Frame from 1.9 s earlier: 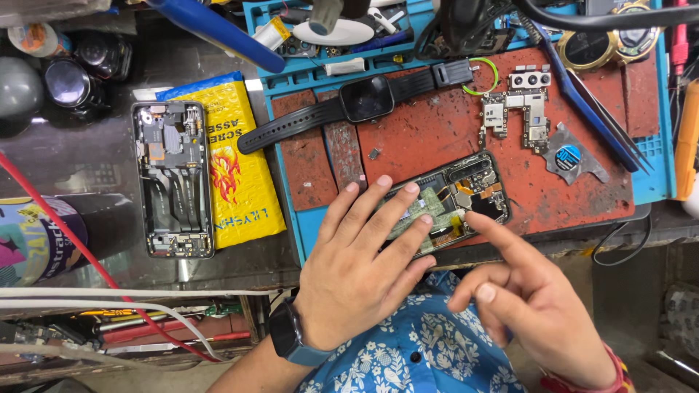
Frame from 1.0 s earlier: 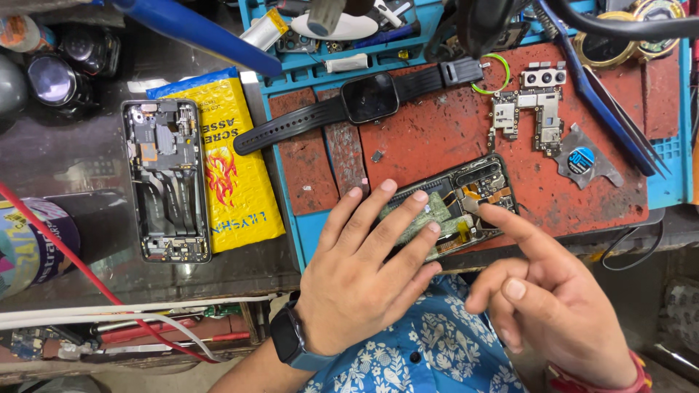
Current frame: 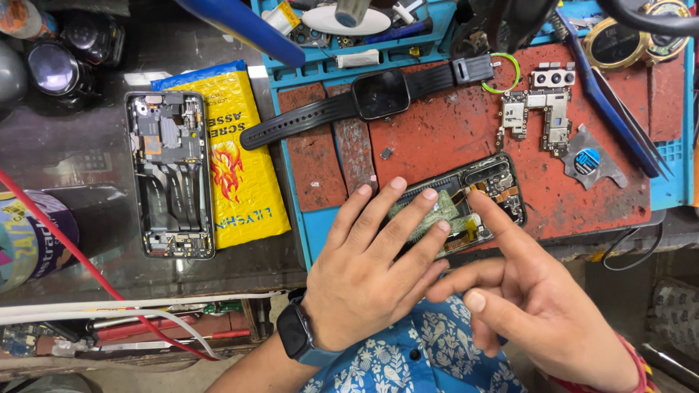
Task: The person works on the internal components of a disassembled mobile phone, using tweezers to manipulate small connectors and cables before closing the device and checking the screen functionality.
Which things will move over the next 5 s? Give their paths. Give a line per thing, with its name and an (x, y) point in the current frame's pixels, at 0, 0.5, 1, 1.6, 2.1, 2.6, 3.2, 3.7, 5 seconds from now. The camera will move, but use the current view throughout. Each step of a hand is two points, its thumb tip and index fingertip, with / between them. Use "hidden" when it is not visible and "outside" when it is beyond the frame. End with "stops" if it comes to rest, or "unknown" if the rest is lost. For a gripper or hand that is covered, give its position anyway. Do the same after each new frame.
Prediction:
left hand: (442, 267)/(440, 226) (439, 267)/(439, 227) (440, 264)/(441, 225) (441, 262)/(411, 183) (437, 259)/(413, 182) (436, 261)/(409, 181) (440, 262)/(429, 194) (438, 263)/(431, 197) (435, 264)/(436, 193)
right hand: (475, 294)/(475, 197) (519, 256)/(473, 193) (497, 261)/(492, 186) (466, 277)/(455, 206) (456, 278)/(449, 212) (458, 276)/(452, 212) (478, 278)/(467, 215) (543, 267)/(524, 217) (574, 261)/(543, 209)

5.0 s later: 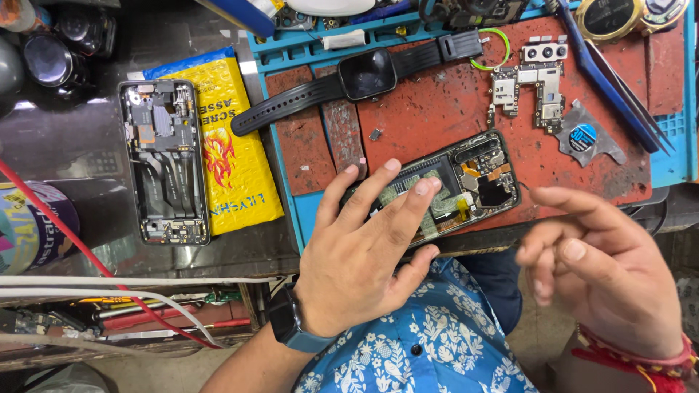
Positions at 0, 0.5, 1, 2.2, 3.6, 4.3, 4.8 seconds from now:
right hand: (573, 246)/(542, 195) (518, 157)/(560, 102) (525, 187)/(477, 128) (519, 190)/(469, 145) (552, 157)/(537, 133) (552, 265)/(539, 243) (505, 194)/(511, 174)

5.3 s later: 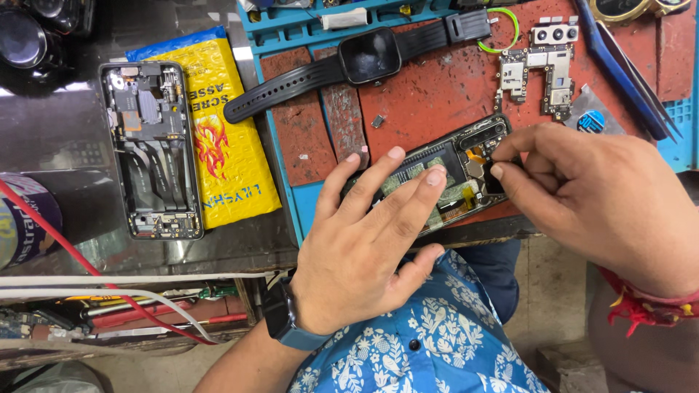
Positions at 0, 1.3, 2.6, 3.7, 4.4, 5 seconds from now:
left hand: (435, 252)/(437, 172) (434, 254)/(436, 174) (446, 258)/(455, 166) (444, 247)/(468, 158) (447, 252)/(453, 161) (451, 253)/(463, 161)
right hand: (505, 176)/(508, 154) (491, 169)/(508, 155) (512, 166)/(529, 169) (506, 172)/(526, 173) (505, 173)/(525, 172) (501, 174)/(520, 173)

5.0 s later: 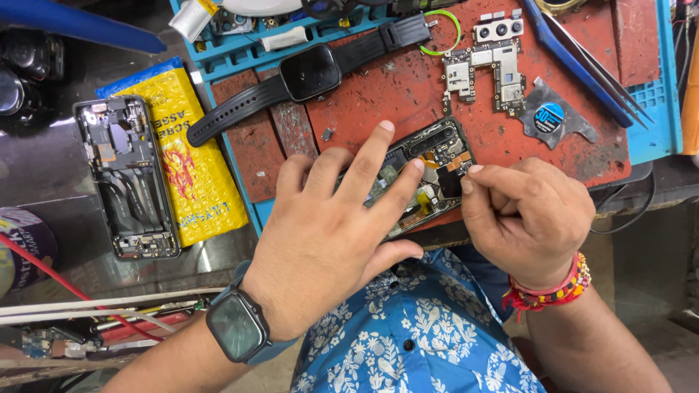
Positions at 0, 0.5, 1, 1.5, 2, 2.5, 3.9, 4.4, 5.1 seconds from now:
opened phone with green-wrapped battery: (400, 188) (400, 188) (400, 188) (400, 188) (400, 188) (400, 188) (474, 200) (454, 191) (436, 189)
left hand: (416, 257)/(414, 164) (417, 262)/(414, 167) (422, 251)/(415, 164) (419, 247)/(413, 165) (422, 245)/(409, 128) (417, 242)/(416, 142) (406, 249)/(369, 173) (387, 239)/(382, 184) (389, 236)/(380, 183)
right hand: (466, 172)/(480, 170) (467, 169)/(479, 169) (466, 169)/(481, 169) (472, 165)/(483, 166) (475, 164)/(487, 167) (483, 173)/(498, 170) (495, 183)/(467, 133) (441, 173)/(433, 132) (445, 211)/(425, 197)

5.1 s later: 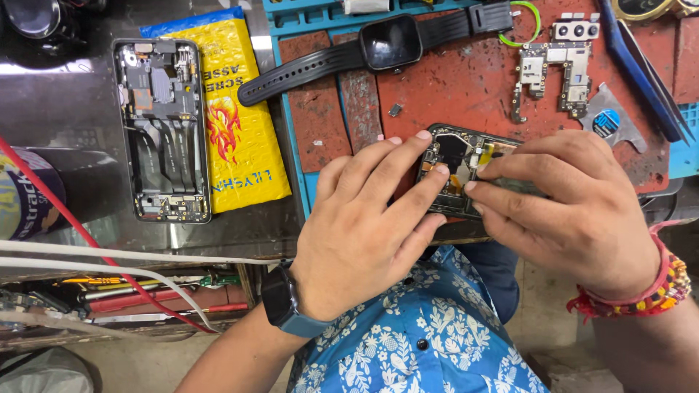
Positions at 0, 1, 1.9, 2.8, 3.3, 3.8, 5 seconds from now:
right hand: (489, 206)/(477, 189) (489, 221)/(468, 191) (483, 225)/(467, 193) (486, 221)/(475, 189) (491, 219)/(478, 192) (482, 227)/(469, 194) (484, 218)/(466, 191)

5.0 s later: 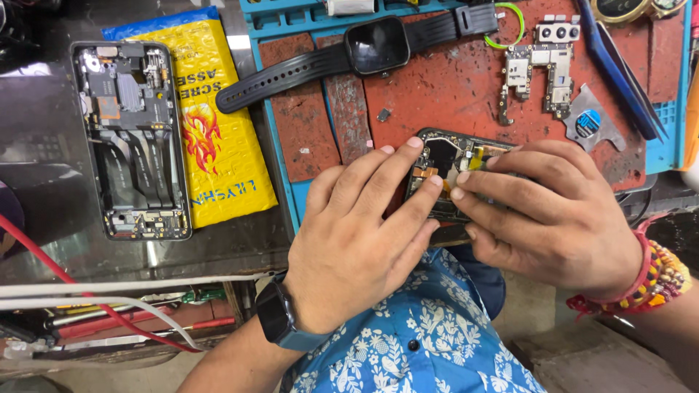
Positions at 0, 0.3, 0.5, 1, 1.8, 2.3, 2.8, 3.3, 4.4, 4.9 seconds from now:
left hand: (428, 229)/(436, 179) (429, 233)/(449, 188) (429, 236)/(457, 196) (443, 238)/(455, 196) stops
right hand: (473, 222)/(455, 195) (469, 226)/(471, 199) (474, 227)/(498, 207) (481, 223)/(497, 206) (475, 222)/(488, 201) (479, 223)/(492, 176) (467, 224)/(475, 157) (468, 225)/(477, 158) (473, 213)/(469, 169) (480, 207)/(469, 167)

